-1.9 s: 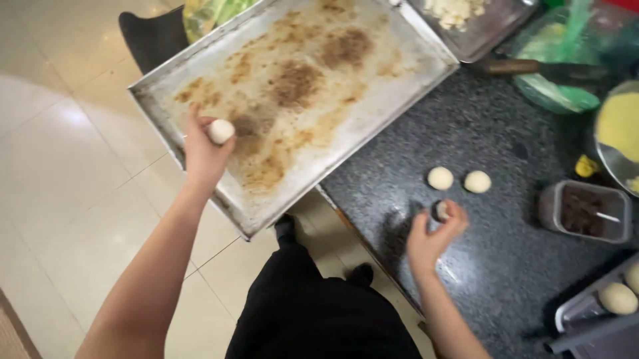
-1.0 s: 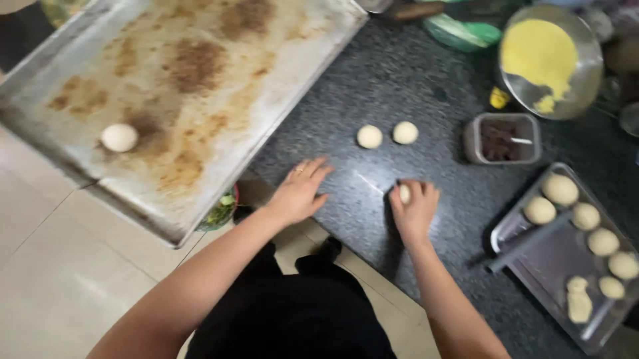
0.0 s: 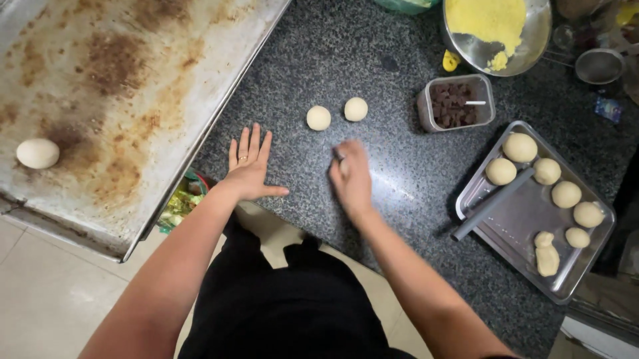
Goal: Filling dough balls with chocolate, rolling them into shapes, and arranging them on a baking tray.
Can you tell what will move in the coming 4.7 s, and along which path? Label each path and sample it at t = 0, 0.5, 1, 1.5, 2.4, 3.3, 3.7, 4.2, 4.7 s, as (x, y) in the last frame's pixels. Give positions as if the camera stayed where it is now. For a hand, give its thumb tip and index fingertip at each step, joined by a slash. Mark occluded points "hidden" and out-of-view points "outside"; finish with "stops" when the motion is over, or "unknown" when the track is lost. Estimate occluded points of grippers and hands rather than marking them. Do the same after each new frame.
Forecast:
round dough ball: (343, 165) (347, 186) (369, 161) (367, 166) (106, 71) stops
round dough ball: (318, 118) (318, 118) (318, 118) (318, 118) (318, 118) (322, 124) (344, 165) (337, 190) (342, 188)
left hand: (285, 192)/(266, 133) (285, 191)/(267, 133) (310, 244)/(335, 219) (278, 185)/(270, 132) (282, 200)/(273, 148) (271, 195)/(265, 158) (262, 217)/(247, 225) (245, 209)/(259, 185) (201, 170)/(193, 189)
right hand: (334, 160)/(334, 147) (337, 190)/(344, 175) (353, 155)/(373, 137) (352, 169)/(378, 151) (82, 84)/(89, 50) (308, 130)/(319, 113) (330, 157)/(330, 150) (329, 189)/(328, 174) (330, 194)/(341, 174)

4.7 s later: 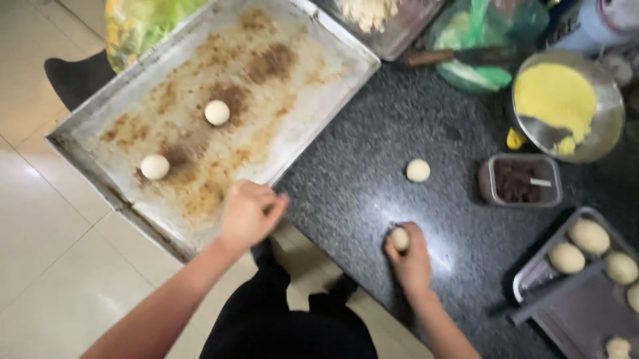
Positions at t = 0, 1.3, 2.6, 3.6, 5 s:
round dough ball: (399, 238) (268, 76) (261, 78) stops
round dough ball: (417, 171) (417, 171) (424, 205) (383, 129) (287, 28)
left hand: (285, 199)/(275, 214) (240, 128)/(223, 105) (344, 172)/(347, 155) (339, 169)/(340, 152) (339, 175)/(340, 158)
right hand: (387, 243)/(401, 225) (257, 91)/(274, 57) (415, 203)/(426, 190) (374, 143)/(396, 118) (277, 43)/(296, 8)

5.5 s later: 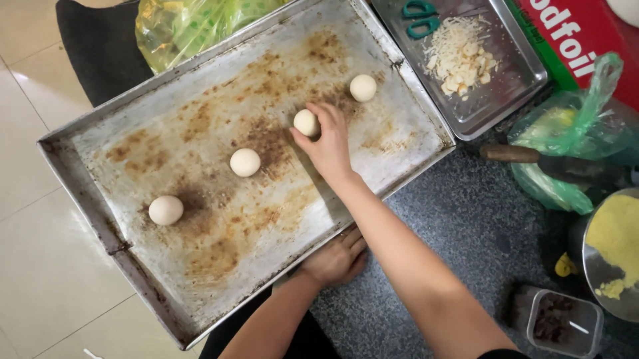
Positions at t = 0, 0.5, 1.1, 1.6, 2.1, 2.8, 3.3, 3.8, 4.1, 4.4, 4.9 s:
round dough ball: (245, 162) (245, 162) (239, 159) (357, 150) stops
small dough ball: outside outside outside outside outside outside outside outside (456, 340) stops
steel bowl of yellow crumbs: (617, 254) (617, 254) (617, 254) (617, 254) (617, 254) (617, 254) (617, 254) (617, 254) (617, 254) (633, 271) outside
yellow-handled scraper: (565, 265) (565, 265) (565, 265) (565, 265) (565, 265) (565, 265) (565, 265) (565, 265) (565, 265) (565, 265) outside
left hand: (363, 261)/(366, 244) (343, 245)/(360, 235) (360, 255)/(367, 240) (382, 258)/(385, 239) (375, 261)/(376, 258) outside outside (469, 353)/outside (509, 307)/(500, 312) (531, 286)/(533, 281) (580, 279)/(564, 248)
right hand: (290, 133)/(307, 107) (253, 164)/(272, 128) (230, 173)/(239, 142) (240, 173)/(260, 135) (427, 318)/(414, 319) outside outside outside outside (637, 328)/(619, 330) outside/(621, 358)

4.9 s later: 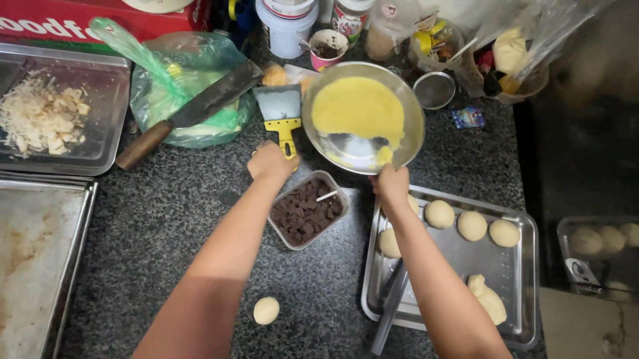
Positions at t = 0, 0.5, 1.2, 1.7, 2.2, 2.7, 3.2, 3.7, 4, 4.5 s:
small dough ball: (266, 310) (266, 310) (266, 310) (266, 310) (266, 310) (266, 310) (285, 320) (282, 317) (284, 318) (294, 319)
steel bowl of yellow crumbs: (362, 118) (368, 155) stops
yellow-handled scraper: (282, 120) (236, 178) outside outside outside outside outside outside (273, 355) outside
left hand: (298, 160)/(269, 152) (226, 214)/(227, 219) outside outside outside outside (279, 353)/(264, 339) (275, 347)/(267, 335) (276, 352)/(268, 337) outside/(288, 320)
right hand: (387, 164)/(386, 168) (347, 190)/(344, 184) outside outside outside outside/(336, 353) (291, 349)/(293, 339) (280, 349)/(282, 327) (286, 338)/(283, 321) outside/(365, 353)

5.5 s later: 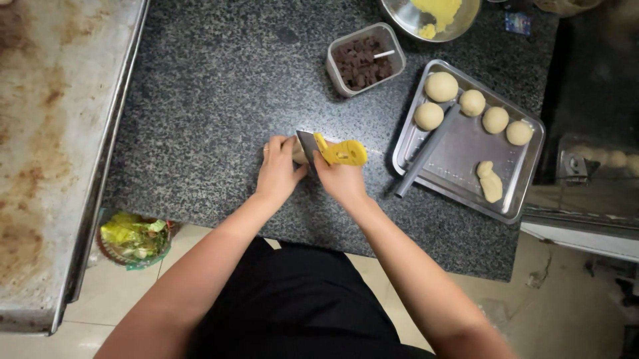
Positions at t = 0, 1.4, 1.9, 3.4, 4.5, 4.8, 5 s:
yellow-handled scraper: (327, 151) (356, 158) (349, 156) stops
small dough piece: hidden (282, 159) (264, 158) hidden hidden hidden hidden
small dough wedge: hidden (269, 156) (222, 138) (214, 133) stops
left hand: (307, 170)/(294, 140) (273, 154)/(268, 146) (228, 144)/(227, 131) (201, 131)/(192, 108) stops
right hand: (316, 154)/(316, 147) (345, 168)/(334, 150) (254, 164)/(252, 147) (236, 131)/(238, 114) (252, 156)/(241, 119) (256, 162)/(247, 121) (247, 184)/(232, 144)

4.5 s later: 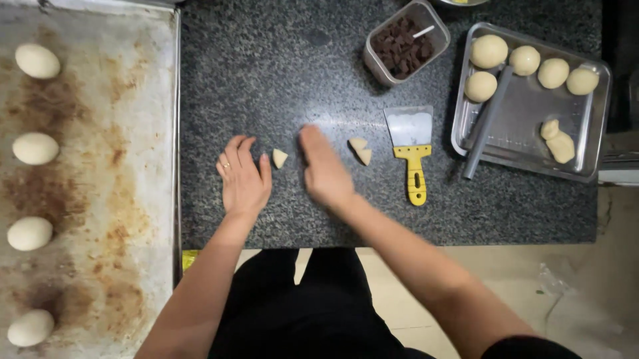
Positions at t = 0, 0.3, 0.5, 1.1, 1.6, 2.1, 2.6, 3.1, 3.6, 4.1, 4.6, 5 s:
small dough piece: hidden hidden hidden hidden (318, 184) (321, 188) (299, 193) (70, 306) (74, 319) (65, 327) (70, 313) (70, 313)
left hand: (266, 161)/(255, 141) (267, 161)/(255, 142) (266, 160)/(254, 140) (268, 160)/(255, 141) (268, 159)/(257, 140) (324, 205)/(320, 177) (302, 204)/(297, 185) (83, 314)/(71, 293) (81, 329)/(82, 309) (90, 316)/(80, 311) (257, 204)/(252, 182) (274, 155)/(269, 137)
right hand: (317, 172)/(302, 139) (321, 176)/(306, 139) (316, 200)/(297, 165) (313, 165)/(310, 129) (301, 190)/(315, 141) (345, 197)/(348, 160) (342, 194)/(341, 162) (303, 199)/(288, 180) (298, 200)/(283, 182) (305, 182)/(297, 161) (365, 152)/(382, 137) (354, 167)/(359, 161)

